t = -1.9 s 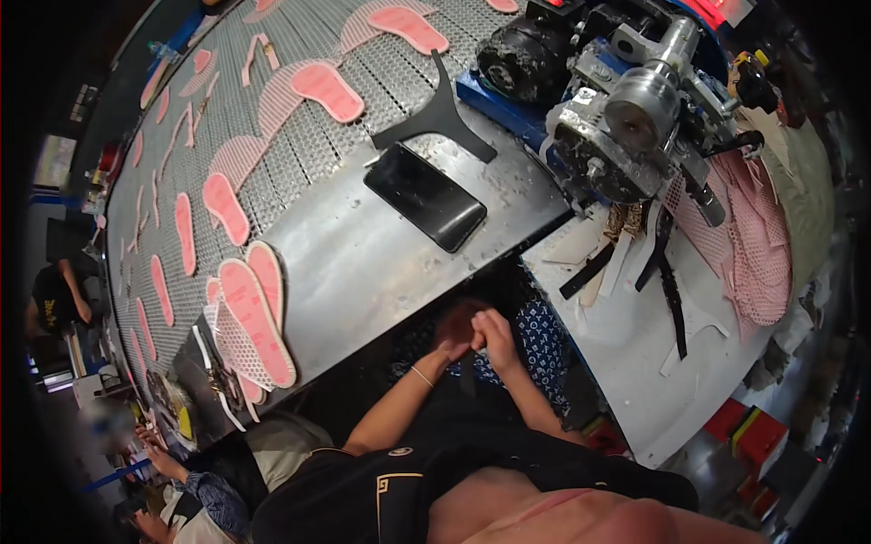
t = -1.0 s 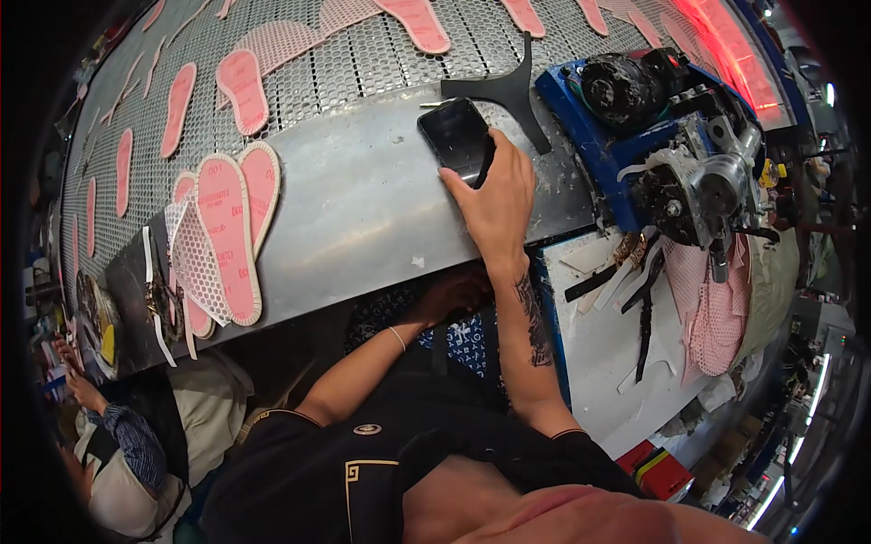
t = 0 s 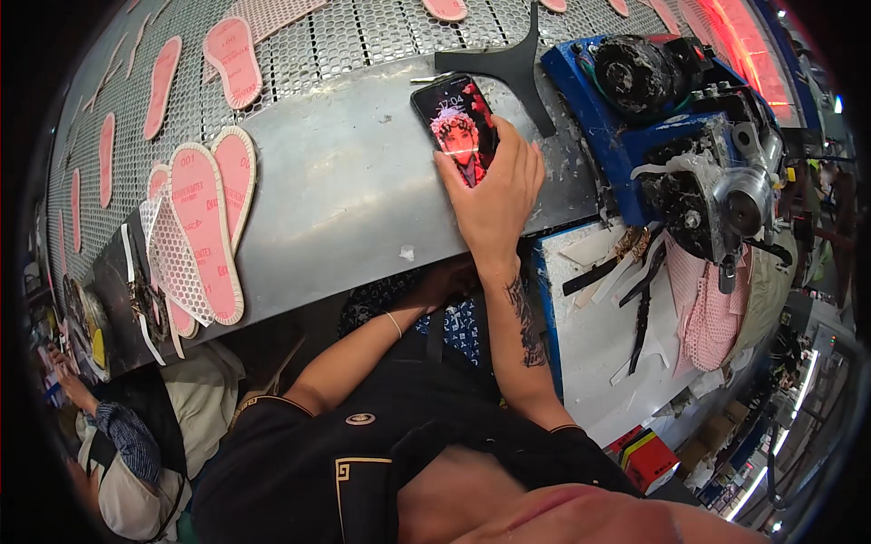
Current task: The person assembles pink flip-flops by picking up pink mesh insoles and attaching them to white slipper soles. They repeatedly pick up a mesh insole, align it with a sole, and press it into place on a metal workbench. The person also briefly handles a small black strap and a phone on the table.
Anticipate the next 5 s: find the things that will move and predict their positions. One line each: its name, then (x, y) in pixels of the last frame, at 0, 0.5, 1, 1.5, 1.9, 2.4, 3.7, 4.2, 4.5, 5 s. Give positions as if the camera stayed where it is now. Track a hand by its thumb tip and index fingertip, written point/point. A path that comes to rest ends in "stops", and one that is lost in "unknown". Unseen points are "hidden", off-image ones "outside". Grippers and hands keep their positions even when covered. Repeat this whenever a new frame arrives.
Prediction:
pink mesh shoe upper: hidden hidden hidden (698, 292) (691, 289) (638, 309) (661, 323) (643, 244) (613, 237) (586, 189)
left hand: (470, 262)/(480, 259) (471, 267)/(477, 261) (459, 257)/(463, 260) (457, 250)/(461, 266) (461, 269)/(466, 272) (465, 281)/(471, 281) (673, 272)/(672, 305) (626, 194)/(634, 207) (596, 295)/(592, 313) (587, 222)/(589, 284)
right hand: (446, 157)/(499, 119) (438, 158)/(506, 113) (577, 311)/(616, 291) (706, 303)/(710, 305) (682, 323)/(688, 336) (655, 320)/(668, 315) (675, 377)/(687, 355) (696, 290)/(711, 256) (698, 287)/(727, 265) (650, 339)/(681, 321)

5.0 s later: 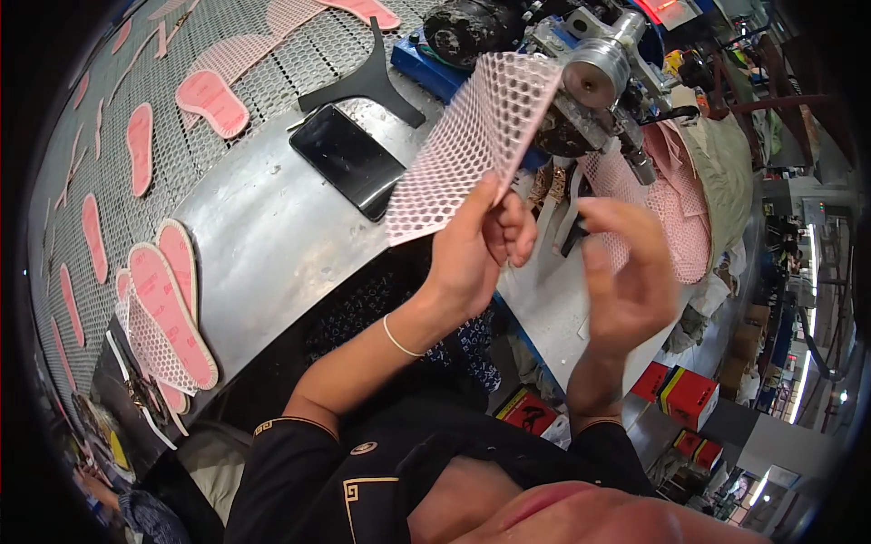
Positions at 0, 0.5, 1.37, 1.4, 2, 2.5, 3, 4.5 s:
pink mesh shoe upper: (470, 143) (441, 213) (160, 75) (155, 76) (177, 117) stops
pink mesh shoe upper: hidden hidden hidden hidden hidden (638, 260) (635, 246) (501, 307)
pink insole with white edge: (140, 150) (140, 150) (90, 189) (83, 195) (159, 155) (194, 128) stops
left hand: (481, 169)/(508, 223) (400, 282)/(397, 248) (117, 193)/(89, 209) (106, 208)/(77, 225) (167, 163)/(136, 172) (288, 163)/(273, 139) (282, 166)/(296, 200) (359, 234)/(364, 213)
right hand: (583, 242)/(600, 206) (378, 327)/(384, 249) (156, 87)/(152, 74) (145, 86)/(142, 77) (269, 276)/(249, 246) (563, 267)/(563, 246) (609, 255)/(627, 249) (511, 321)/(556, 280)

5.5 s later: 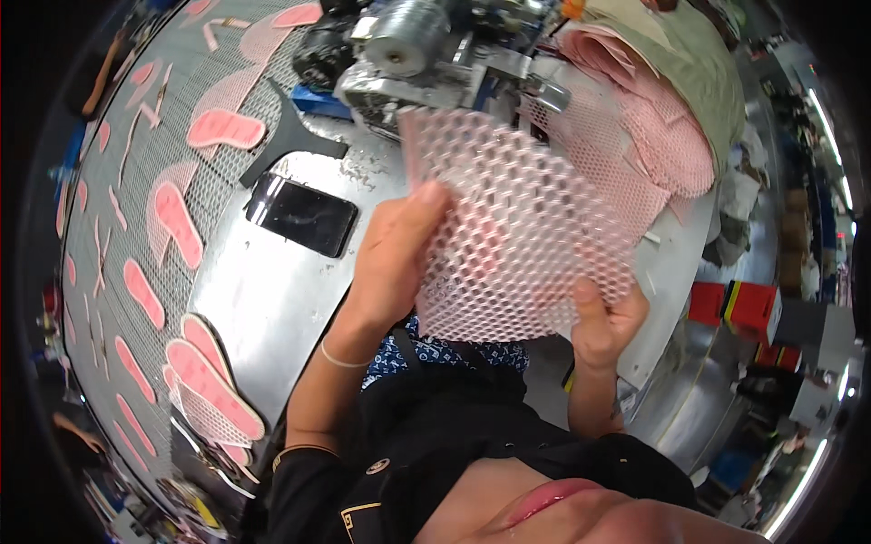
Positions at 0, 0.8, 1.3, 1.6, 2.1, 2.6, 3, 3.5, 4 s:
pink mesh shoe upper: (510, 231) (410, 200) (502, 231) (389, 203) (381, 165) (264, 215) (275, 201) (137, 202) (153, 233)
pink insole with white edge: (143, 292) (143, 292) (143, 292) (143, 292) (143, 292) (143, 292) (143, 292) (148, 274) (131, 311)
left hand: (426, 182)/(472, 217) (325, 169)/(371, 177) (411, 156)/(460, 189) (306, 176)/(348, 186) (398, 210)/(450, 246) (334, 255)/(320, 252) (179, 262)/(161, 250) (166, 279)/(146, 295) (155, 323)/(133, 337)
right hand: (582, 283)/(583, 248) (503, 199)/(495, 162) (599, 287)/(610, 232) (486, 199)/(475, 159) (525, 155)/(525, 118) (291, 331)/(251, 271) (292, 237)/(268, 206) (138, 192)/(114, 191) (162, 298)/(160, 280)

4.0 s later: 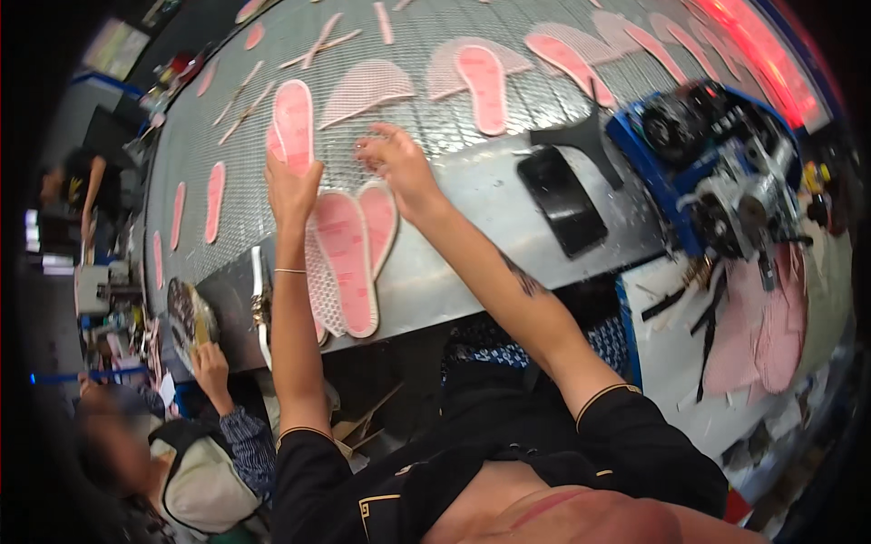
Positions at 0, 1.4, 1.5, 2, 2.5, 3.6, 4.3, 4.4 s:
pink mesh shoe upper: hidden (688, 375) (668, 362) (702, 341) (694, 279) (499, 192) (504, 209) (504, 212)
pink insole with white edge: (293, 128) (397, 103) stops
left hand: (316, 159)/(272, 152) (687, 340)/(680, 339) (679, 344)/(682, 328) (695, 310)/(711, 291) (676, 247)/(686, 235) (545, 260)/(551, 252) (455, 227)/(495, 172) (376, 154)/(382, 112)
right hand: (370, 146)/(371, 128) (685, 410)/(684, 397) (676, 391)/(691, 371) (722, 385)/(744, 366) (745, 294)/(760, 273) (557, 312)/(601, 242) (540, 232)/(527, 206) (536, 231)/(532, 203)

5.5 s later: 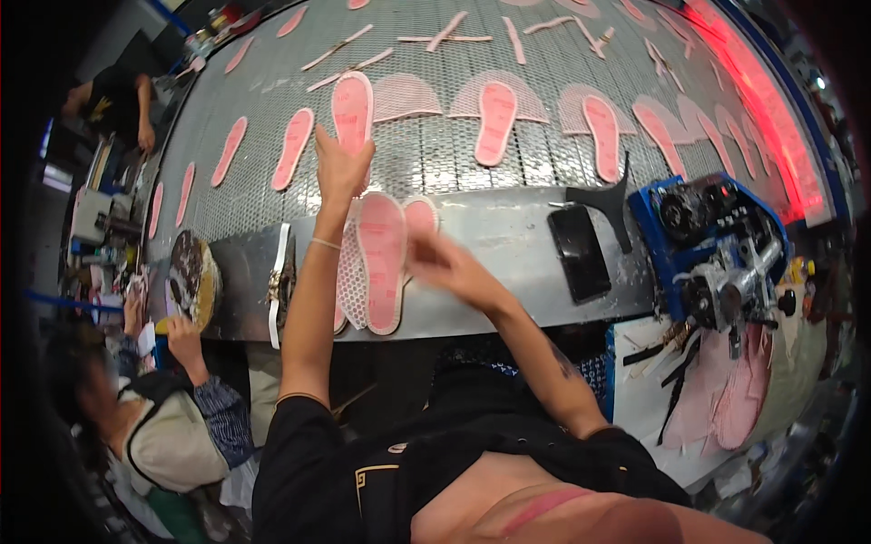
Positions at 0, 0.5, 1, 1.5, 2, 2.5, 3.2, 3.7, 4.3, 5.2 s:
pink mesh shoe upper: hidden (704, 408) (704, 408) (704, 408) (704, 408) (704, 408) (735, 388) (669, 402) (675, 387) (630, 304)
pink insole with white edge: (351, 117) (438, 127) stops
left hand: (370, 144)/(317, 128) (460, 194)/(467, 166) (415, 340)/(411, 340) (426, 343)/(418, 346) (422, 339)/(413, 339) (413, 336)/(404, 331) (406, 351)/(396, 342) (592, 427)/(637, 427) (661, 357)/(671, 355) (601, 296)/(600, 304)
right hand: (413, 274)/(402, 236) (566, 426)/(567, 413) (562, 427)/(553, 421) (547, 450)/(538, 450) (536, 448)/(530, 449) (577, 470)/(571, 454) (736, 406)/(740, 403) (658, 412)/(650, 375) (666, 418)/(677, 391) (669, 343)/(660, 334)

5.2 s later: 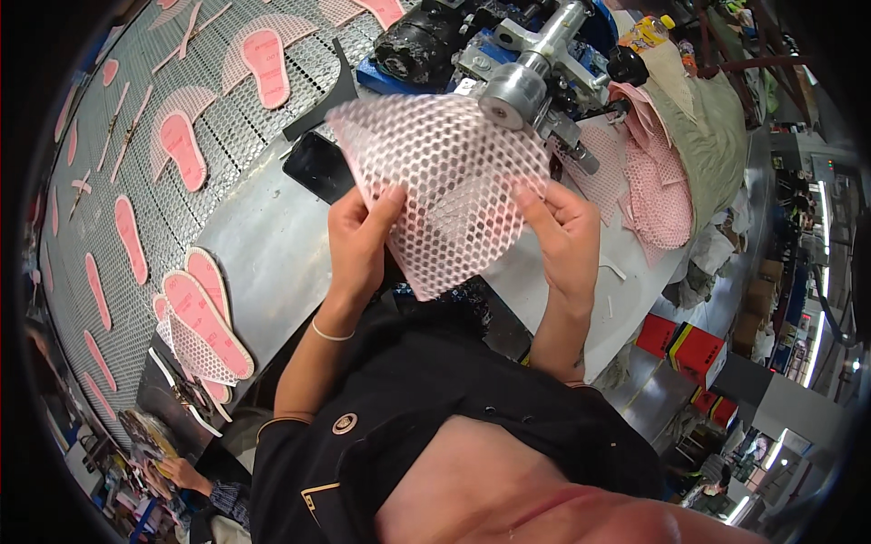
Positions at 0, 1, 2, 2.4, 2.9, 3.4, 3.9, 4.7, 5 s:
pink mesh shoe upper: (442, 177) (336, 195) (133, 169) (135, 192) stops
pink mesh shoe upper: (603, 163) (603, 163) (603, 163) (603, 163) (603, 163) (603, 156) (533, 240) (457, 203) (396, 195)
pink insole with white edge: (131, 238) (131, 238) (108, 265) (115, 259) (143, 230) (153, 212) stops
left hand: (401, 191)/(411, 197) (370, 267)/(355, 234) (135, 271)/(115, 288) (142, 265)/(122, 284) (145, 214)/(111, 222) (324, 233)/(338, 211) (490, 267)/(500, 256) (414, 176)/(423, 184) (381, 231)/(384, 235)
right hand: (524, 191)/(509, 186) (332, 298)/(320, 215) (143, 151)/(128, 156) (170, 318)/(160, 310) (554, 213)/(551, 196) (607, 197)/(614, 196) (504, 305)/(541, 257) (511, 234)/(505, 223) (478, 197)/(488, 217)

